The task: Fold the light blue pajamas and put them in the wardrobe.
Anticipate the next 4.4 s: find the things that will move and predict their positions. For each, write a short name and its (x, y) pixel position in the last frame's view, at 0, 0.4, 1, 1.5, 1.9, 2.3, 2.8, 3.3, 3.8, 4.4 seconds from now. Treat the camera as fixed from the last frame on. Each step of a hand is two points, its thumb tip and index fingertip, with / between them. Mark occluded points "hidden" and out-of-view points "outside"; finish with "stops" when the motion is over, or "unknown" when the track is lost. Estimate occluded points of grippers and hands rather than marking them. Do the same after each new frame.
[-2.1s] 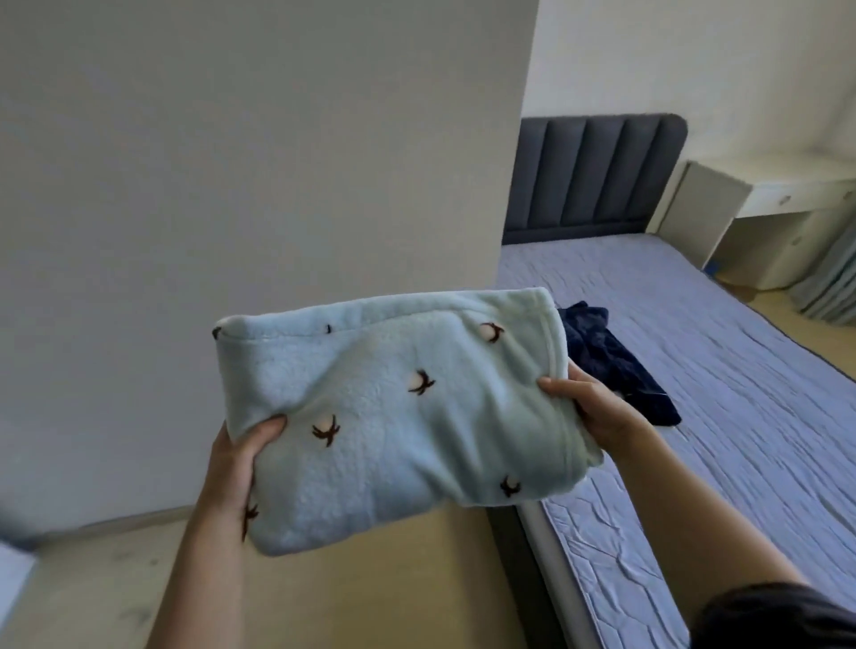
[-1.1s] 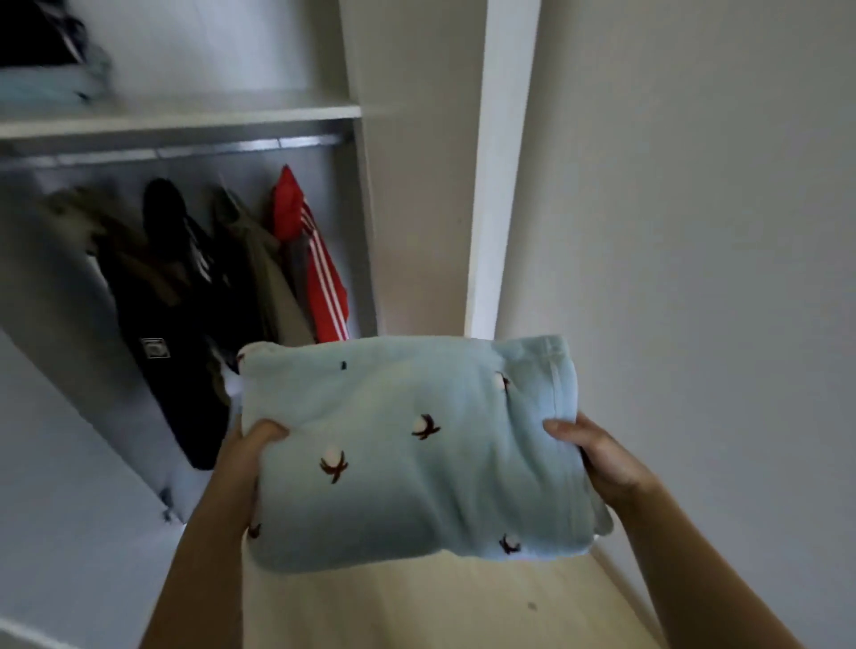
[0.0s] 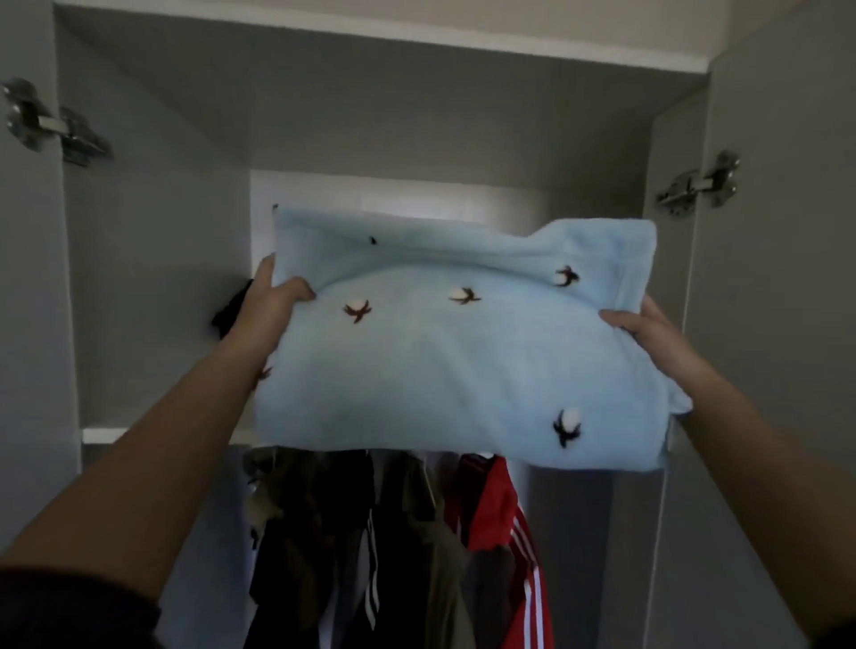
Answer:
folded light blue pajamas: (461, 341) (450, 358) (436, 379) (439, 360) (430, 348) (424, 344) (423, 348) (419, 354) (418, 348) (430, 342)

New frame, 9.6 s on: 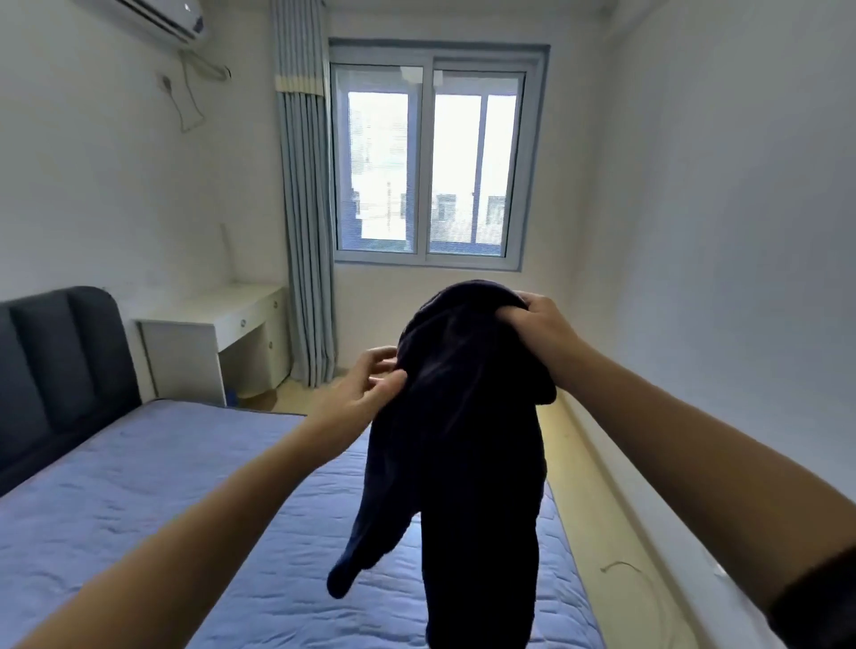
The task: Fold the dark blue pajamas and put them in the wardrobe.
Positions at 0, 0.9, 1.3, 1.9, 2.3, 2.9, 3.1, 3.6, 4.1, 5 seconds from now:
dark blue pajama top: (461, 448) (397, 434) (390, 431) (422, 446) (462, 474) (321, 465) (346, 465) (366, 458) (440, 451) (389, 452)
left hand: (411, 378)/(405, 354) (420, 246)/(440, 253) (318, 276)/(337, 284) (386, 311)/(384, 321) (413, 360)/(424, 347) (323, 333)/(335, 319) (258, 381)/(285, 378) (300, 351)/(321, 344) (409, 308)/(416, 314) (300, 277)/(306, 295)
right hand: (490, 312)/(479, 309) (429, 371)/(437, 322) (467, 318)/(455, 319) (444, 291)/(429, 283) (464, 353)/(444, 341) (395, 420)/(382, 412) (392, 382)/(383, 373) (480, 380)/(476, 382) (528, 365)/(555, 350) (513, 394)/(499, 401)

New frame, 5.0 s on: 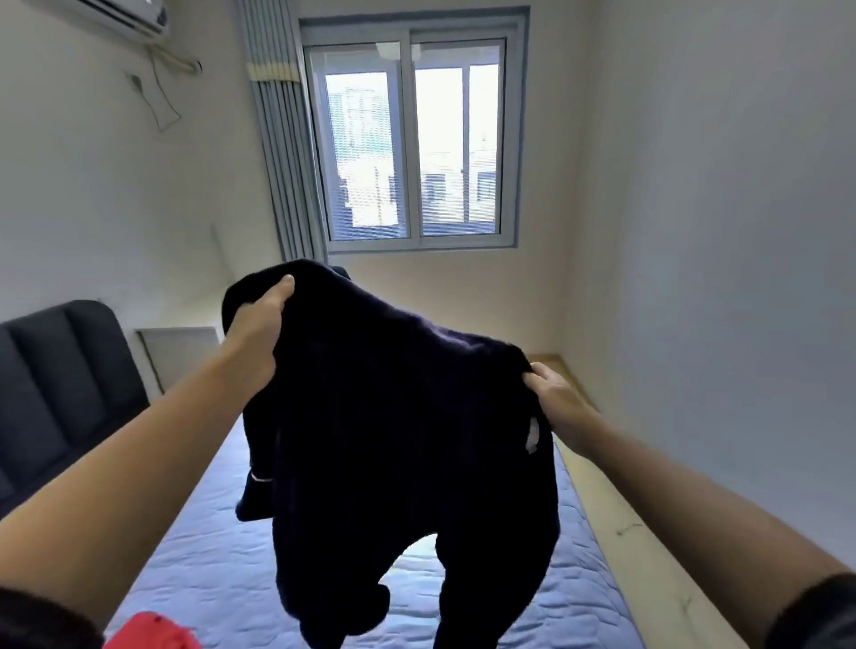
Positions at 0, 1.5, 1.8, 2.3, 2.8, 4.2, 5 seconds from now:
dark blue pajama top: (401, 442) outside outside outside outside outside outside
left hand: (296, 275)/(304, 292) outside outside outside outside (416, 556)/(401, 531) outside
right hand: (520, 374)/(507, 382) outside outside outside outside (502, 558)/(504, 531) outside/(413, 623)

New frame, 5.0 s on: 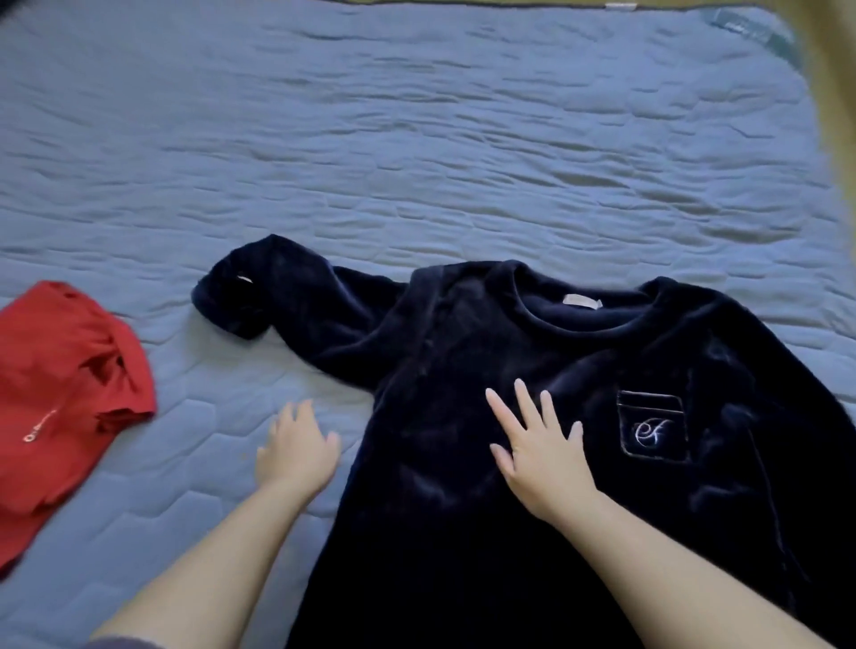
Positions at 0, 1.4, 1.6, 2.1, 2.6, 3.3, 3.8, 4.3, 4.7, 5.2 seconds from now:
dark blue pajama top: (535, 522) (384, 345) (392, 350) (484, 522) (605, 571) (595, 534) (692, 550) (816, 455) (782, 344) (792, 342)
left hand: (330, 429)/(307, 399) (110, 308)/(95, 323) (100, 305)/(94, 298) (452, 420)/(495, 382) outside (629, 602)/(621, 578) outside/(712, 594) outside/(839, 441) (804, 333)/(797, 312) (780, 314)/(733, 290)
right hand: (490, 439)/(492, 385) (277, 383)/(298, 329) (277, 384)/(299, 330) (466, 270)/(455, 307) outside/(799, 643) outside outside outside outside outside

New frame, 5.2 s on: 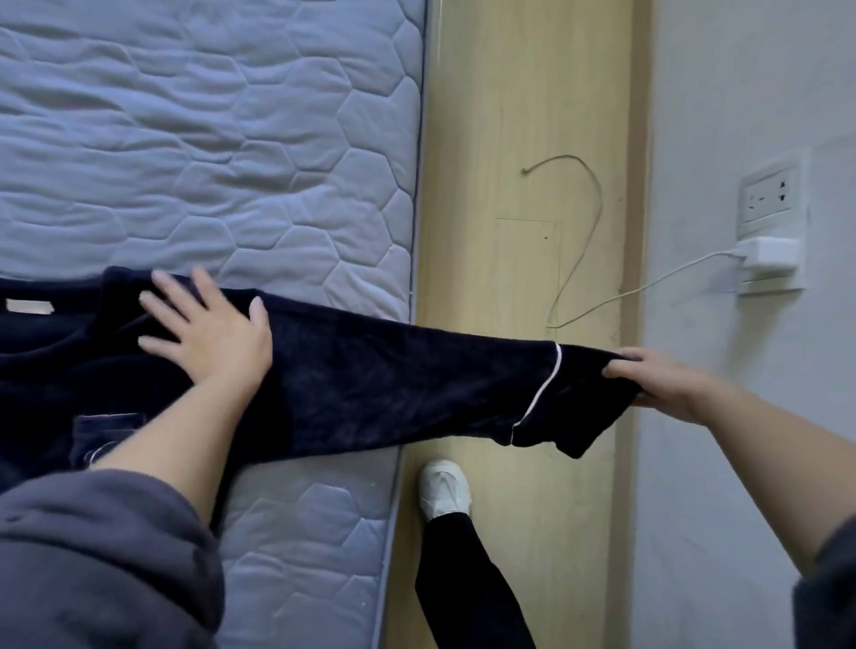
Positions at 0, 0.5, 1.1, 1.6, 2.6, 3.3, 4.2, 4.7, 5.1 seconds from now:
dark blue pajama top: (120, 395) (49, 509) outside outside outside outside (8, 569) (8, 569) outside
left hand: (257, 305)/(199, 280) (353, 400)/(357, 388) outside (132, 516)/(147, 504) (57, 596)/(59, 595) outside outside outside outside
right hand: (599, 375)/(591, 373) (540, 353)/(500, 360) outside (119, 346)/(102, 312) (108, 415)/(66, 372) (60, 561)/(57, 482) outside outside outside

